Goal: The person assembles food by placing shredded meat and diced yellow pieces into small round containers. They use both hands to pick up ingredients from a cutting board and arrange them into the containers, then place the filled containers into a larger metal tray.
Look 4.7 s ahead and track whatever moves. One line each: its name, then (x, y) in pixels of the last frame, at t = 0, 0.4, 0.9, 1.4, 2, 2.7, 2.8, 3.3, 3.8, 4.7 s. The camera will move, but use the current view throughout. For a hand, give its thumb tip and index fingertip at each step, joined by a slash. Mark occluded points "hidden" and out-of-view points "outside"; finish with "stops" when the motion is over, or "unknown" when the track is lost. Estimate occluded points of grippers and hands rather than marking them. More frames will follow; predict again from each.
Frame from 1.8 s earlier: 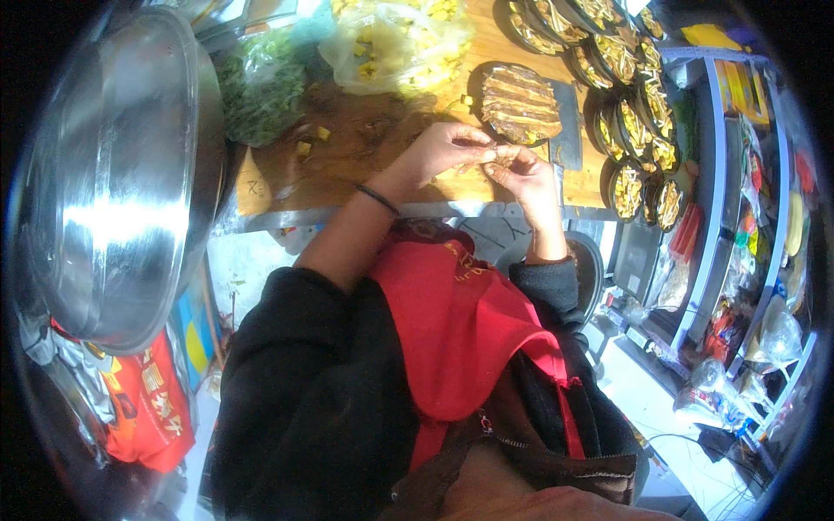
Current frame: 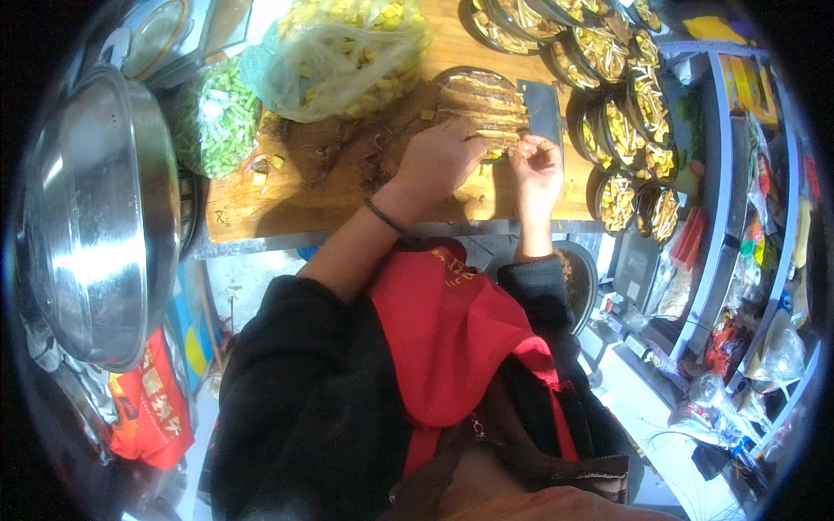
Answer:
small marinated meat slice: (496, 139) (503, 142) (495, 150) (502, 163) (519, 144) (511, 143) (509, 144) (498, 140) (478, 141) (478, 141)
left hand: (479, 150)/(480, 141) (483, 156)/(485, 145) (461, 105)/(496, 114) (493, 172)/(499, 154) (514, 150)/(509, 145) (503, 143)/(501, 138) (497, 138)/(495, 134) (483, 147)/(483, 140) (430, 138)/(434, 128) (319, 169)/(315, 158)
right hand: (511, 149)/(525, 139) (524, 151)/(533, 148) (489, 164)/(501, 145) (503, 170)/(502, 166) (527, 151)/(528, 151) (521, 155)/(528, 150) (517, 154)/(522, 151) (518, 150)/(522, 139) (512, 157)/(513, 145) (484, 190)/(484, 176)

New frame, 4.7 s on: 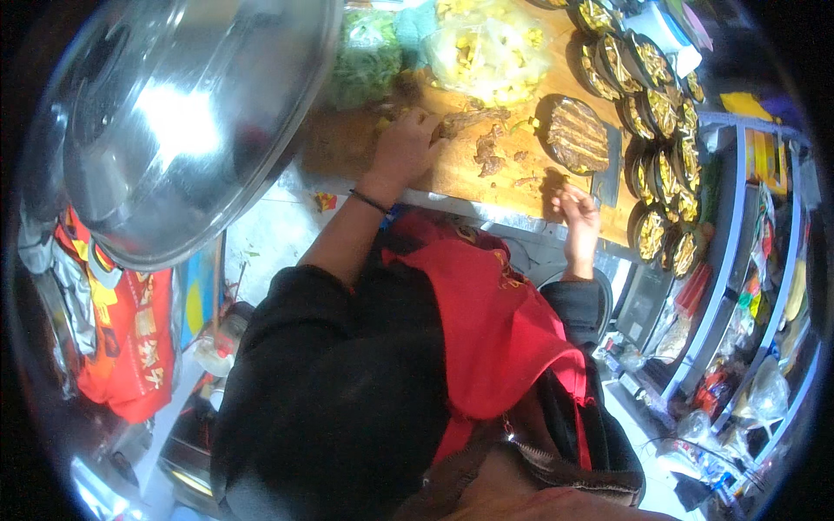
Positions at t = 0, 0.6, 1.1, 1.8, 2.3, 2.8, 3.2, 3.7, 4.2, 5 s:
long marinated meat slice: hidden hidden hidden hidden (564, 338) (573, 350) (627, 301) (489, 139) (485, 164) (477, 121)
left hand: (443, 135)/(438, 126) (529, 152)/(536, 148) (585, 137)/(587, 131) (605, 153)/(602, 146) (612, 161)/(617, 158) (600, 166)/(610, 165) (600, 233)/(607, 217) (490, 161)/(495, 152) (485, 158)/(489, 150) (456, 113)/(449, 99)
right hand: (564, 196)/(565, 186) (502, 328)/(499, 329) (477, 318)/(475, 322) (514, 315)/(506, 312) (563, 333)/(563, 331) (573, 358)/(575, 352) (632, 321)/(631, 298) (482, 147)/(496, 130) (501, 174)/(496, 165) (508, 130)/(503, 128)

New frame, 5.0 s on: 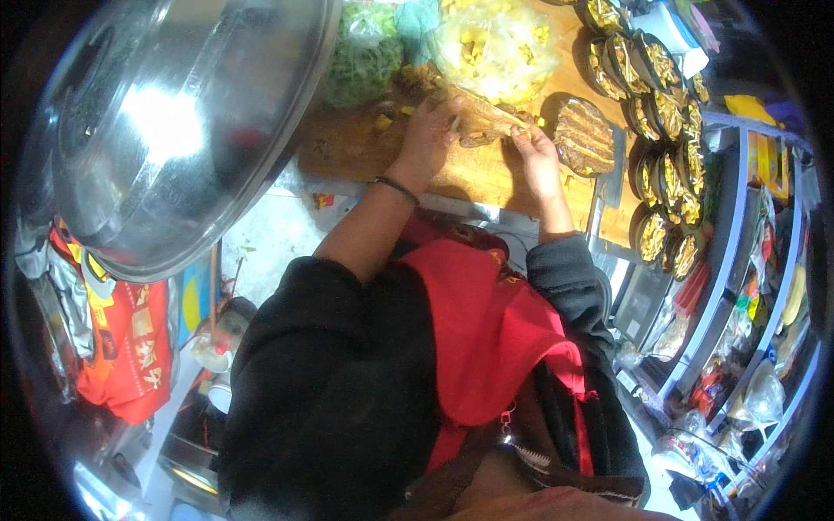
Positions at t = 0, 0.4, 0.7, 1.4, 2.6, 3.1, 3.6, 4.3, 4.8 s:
steel cleaver: (609, 180) (609, 180) (609, 180) (615, 170) (498, 180) (499, 159) (600, 209) (606, 183) (540, 183)
long marinated meat slice: (481, 120) (480, 160) (476, 160) (486, 161) (486, 161) (486, 161) (486, 161) (516, 169) (501, 175)
left hand: (458, 111)/(451, 96) (441, 136)/(435, 122) (423, 146)/(419, 130) (445, 150)/(447, 137) (463, 141)/(465, 135) (474, 159)/(479, 156) (489, 152)/(490, 139) (504, 167)/(511, 156) (495, 196)/(506, 187)
right hand: (512, 129)/(506, 127) (529, 162)/(527, 156) (548, 184)/(551, 175) (594, 212)/(612, 196) (496, 251)/(506, 238) (494, 217)/(503, 224) (572, 263)/(579, 259) (600, 236)/(601, 233) (575, 216)/(583, 209)

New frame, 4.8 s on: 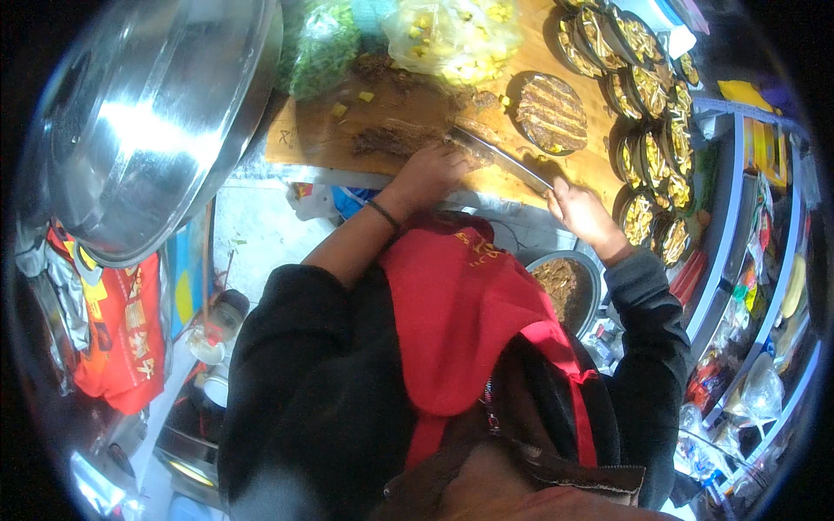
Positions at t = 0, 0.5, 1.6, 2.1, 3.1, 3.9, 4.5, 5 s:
steel cleaver: (506, 163) (479, 145) (593, 151) (606, 147) stops
long marinated meat slice: (464, 156) (467, 158) (513, 138) (552, 153) (550, 150) (553, 146) (554, 143) (561, 146)
left hand: (460, 178)/(472, 168) (461, 172)/(459, 160) (512, 126)/(518, 127) (552, 146)/(551, 146) (535, 149)/(534, 140) (534, 150)/(533, 141) (527, 162)/(543, 154) (535, 163)/(555, 153)
right hand: (546, 196)/(555, 188) (517, 179)/(526, 169) (573, 183)/(590, 179) (565, 160)/(564, 155) (559, 158)/(563, 155) (565, 151)/(572, 149) (562, 163)/(563, 154) (567, 157)/(576, 150)

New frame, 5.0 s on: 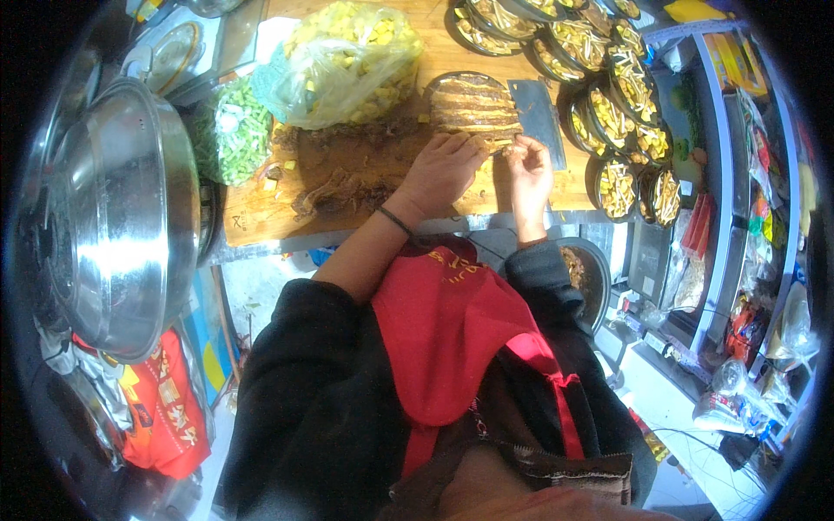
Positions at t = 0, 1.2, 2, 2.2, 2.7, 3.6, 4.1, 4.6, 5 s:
left hand: (471, 171)/(489, 153) (491, 152)/(491, 144) (461, 161)/(468, 152) (461, 162)/(464, 153) (456, 146)/(457, 139) (445, 135)/(441, 127) (449, 133)/(441, 129) (439, 126)/(437, 116) (443, 81)/(451, 81)
right hand: (509, 151)/(516, 140) (513, 151)/(510, 131) (508, 147)/(512, 144) (508, 145)/(510, 141) (512, 147)/(512, 141) (526, 137)/(524, 130) (524, 138)/(525, 133) (526, 136)/(526, 131) (517, 152)/(509, 131)

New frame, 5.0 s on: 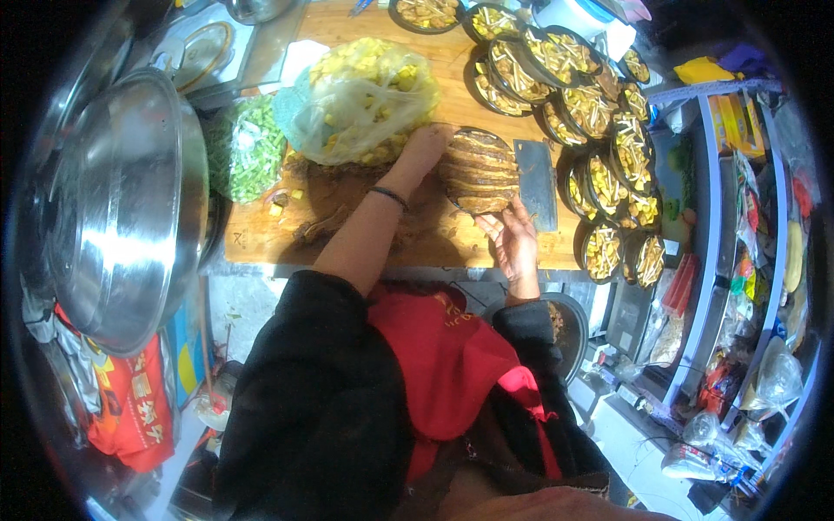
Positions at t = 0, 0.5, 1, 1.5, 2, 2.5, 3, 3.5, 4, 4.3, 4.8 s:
small black bowl topped with meat slices: (478, 171) (495, 205) (506, 338) outside outside outside outside hidden hidden hidden hidden
left hand: (450, 133)/(458, 134) (461, 167)/(474, 161) (502, 275)/(512, 277) (497, 405)/(506, 395) (430, 460)/(439, 450) (431, 448)/(439, 441) (425, 442)/(434, 434) (416, 439)/(422, 426) (413, 327)/(422, 315) (381, 255)/(389, 249) (381, 238)/(389, 233)
right hand: (509, 212)/(504, 190) (525, 253)/(527, 226) (497, 383)/(517, 352) outside outside outside outside outside outside (512, 432)/(518, 423) (630, 224)/(625, 220)

